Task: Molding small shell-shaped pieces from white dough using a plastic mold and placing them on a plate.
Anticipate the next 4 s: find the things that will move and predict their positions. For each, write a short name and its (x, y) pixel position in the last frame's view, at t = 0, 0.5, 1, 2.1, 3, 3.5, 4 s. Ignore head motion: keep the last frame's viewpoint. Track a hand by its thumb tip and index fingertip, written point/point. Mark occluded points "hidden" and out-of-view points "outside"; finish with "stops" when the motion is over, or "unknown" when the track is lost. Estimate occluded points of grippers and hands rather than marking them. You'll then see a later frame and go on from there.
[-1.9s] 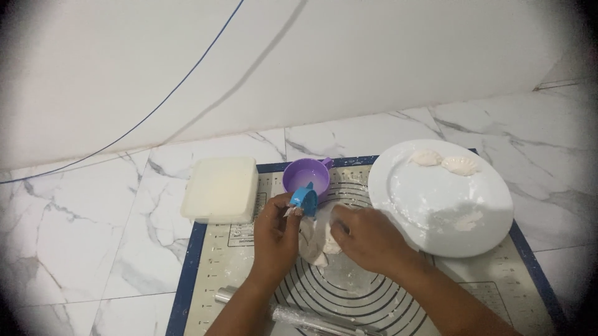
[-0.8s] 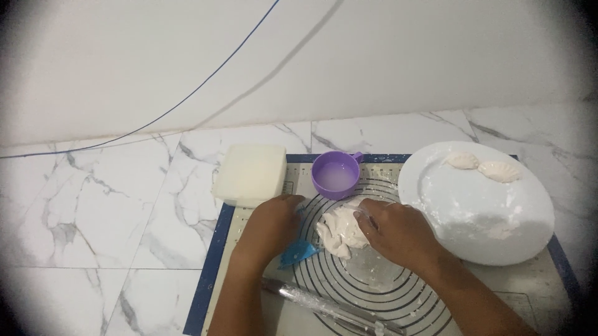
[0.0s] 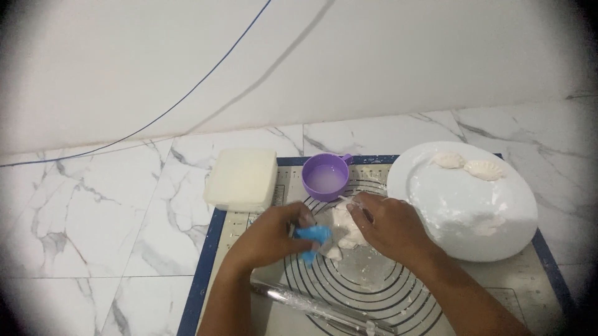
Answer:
blue plastic mold half: (313, 239) (320, 206) (325, 212) (321, 215) (322, 215) (322, 216) (321, 206)
small thin knife: (351, 202) (340, 208) (342, 209) (342, 198) (342, 201) (338, 203) (330, 223)
left hand: (310, 243)/(311, 226) (312, 218)/(316, 199) (316, 217)/(318, 200) (311, 208)/(316, 204) (312, 210)/(314, 207) (313, 212)/(315, 208) (311, 210)/(313, 201)
right hand: (356, 206)/(357, 208) (353, 208)/(352, 207) (352, 210)/(351, 211) (355, 204)/(353, 200) (352, 204)/(350, 201) (348, 209)/(346, 208) (341, 221)/(342, 223)

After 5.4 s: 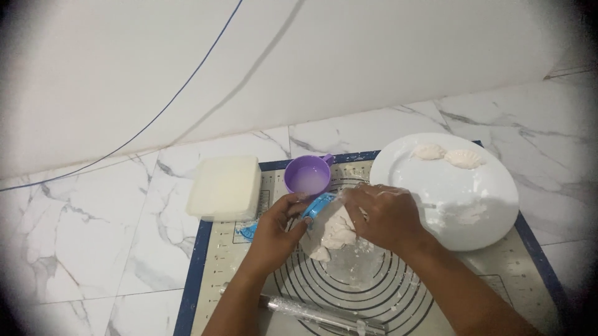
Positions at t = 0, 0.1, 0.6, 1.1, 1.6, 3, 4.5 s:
blue plastic mold half: (318, 205) (319, 207) (320, 212) (310, 223) (314, 227) (295, 273) (292, 288)
small thin knife: (340, 196) (338, 197) (333, 204) (330, 208) (327, 219) (410, 271) hidden
left hand: (308, 225)/(309, 198) (310, 226)/(311, 199) (315, 227)/(311, 200) (301, 208)/(307, 205) (304, 217)/(304, 195) (281, 255)/(284, 242) (220, 261)/(212, 260)
right hand: (348, 199)/(346, 197) (346, 200)/(345, 198) (339, 209)/(338, 208) (342, 209)/(338, 207) (335, 218)/(336, 216) (426, 280)/(411, 261) (396, 267)/(390, 256)

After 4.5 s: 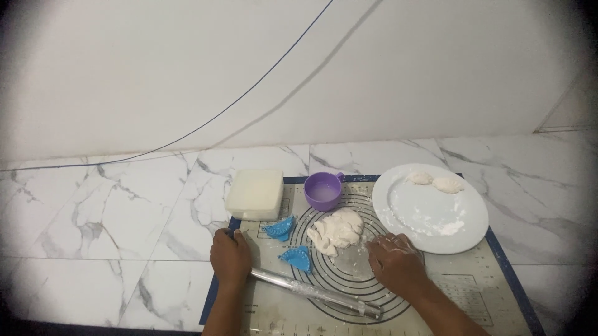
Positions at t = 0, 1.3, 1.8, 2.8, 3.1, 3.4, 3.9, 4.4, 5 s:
large lump of white dough: (341, 228) (330, 221) (330, 213) (351, 195) (345, 189) (350, 192) (346, 163) (360, 195) (365, 198)
left hand: (237, 234)/(229, 234) (292, 177)/(287, 161) (291, 180)/(288, 164) (299, 178)/(298, 164) (293, 178)/(294, 165) (290, 177)/(293, 165) (286, 173)/(289, 166) (292, 180)/(296, 173) (292, 184)/(295, 176)
right hand: (373, 254)/(370, 245) (336, 256)/(344, 213) (335, 251)/(341, 211) (360, 210)/(357, 194) (367, 195)/(352, 192) (379, 195)/(355, 192) (378, 174)/(357, 163) (386, 183)/(370, 187) (386, 189)/(380, 191)

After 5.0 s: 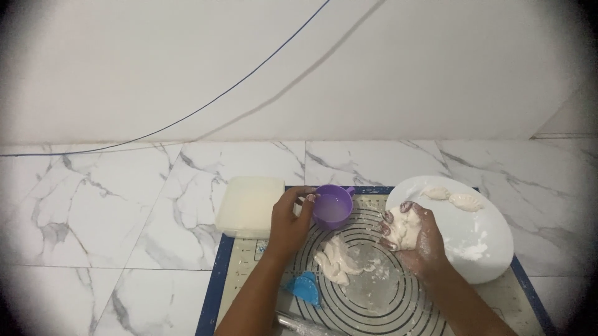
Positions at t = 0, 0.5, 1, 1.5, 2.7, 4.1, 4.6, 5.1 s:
large lump of white dough: (403, 229) (399, 229) (387, 234) (389, 231) (392, 233) (388, 231) (385, 236) (386, 219)
right hand: (412, 207)/(405, 209) (408, 207)/(397, 212) (396, 214)/(388, 220) (400, 209)/(369, 206) (395, 212)/(383, 216) (396, 203)/(383, 209) (386, 209)/(382, 215) (401, 203)/(382, 191)

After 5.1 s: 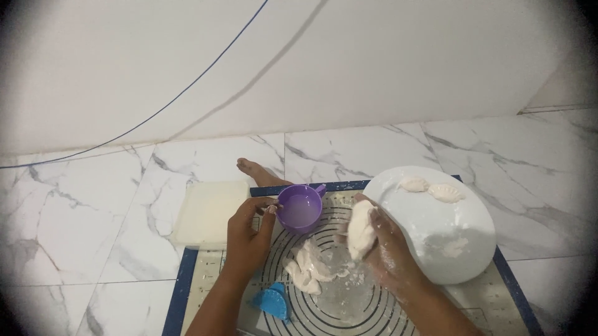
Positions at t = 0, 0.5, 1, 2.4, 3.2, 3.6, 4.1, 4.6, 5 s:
large lump of white dough: (361, 230) (374, 246) (363, 217) (371, 234) (370, 240) (367, 230) (369, 249) (358, 233) (372, 246)
right hand: (373, 213)/(357, 197) (372, 217)/(368, 225) (374, 215)/(365, 200) (378, 213)/(357, 205) (367, 218)/(362, 215) (376, 209)/(358, 203) (365, 213)/(364, 232) (371, 212)/(356, 207) (373, 208)/(369, 227)

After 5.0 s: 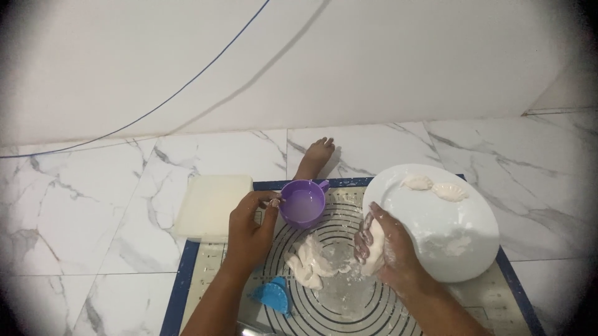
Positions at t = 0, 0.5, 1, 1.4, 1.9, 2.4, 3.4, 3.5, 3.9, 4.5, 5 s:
large lump of white dough: (374, 245) (362, 230) (371, 244) (356, 233) (346, 237) (336, 239) (315, 241) (318, 248) (322, 251) stops
small piece of white dough: hidden hidden hidden hidden hidden hidden (382, 217) (382, 218) (379, 238) (377, 227) (369, 233)
left hand: (275, 205)/(279, 199) (275, 203)/(278, 198) (275, 204)/(278, 197) (312, 246)/(308, 217) (334, 261)/(338, 233) (332, 257)/(332, 230) (320, 253)/(321, 226) (318, 262)/(323, 238) (317, 262)/(326, 241) stops
right hand: (375, 207)/(371, 226) (379, 204)/(358, 203) (378, 200)/(366, 226) (366, 219)/(357, 203) (346, 246)/(353, 221) (344, 250)/(339, 230) (390, 204)/(373, 203) (392, 203)/(378, 203) (375, 211)/(369, 220) (380, 208)/(369, 215) (374, 206)/(360, 218)

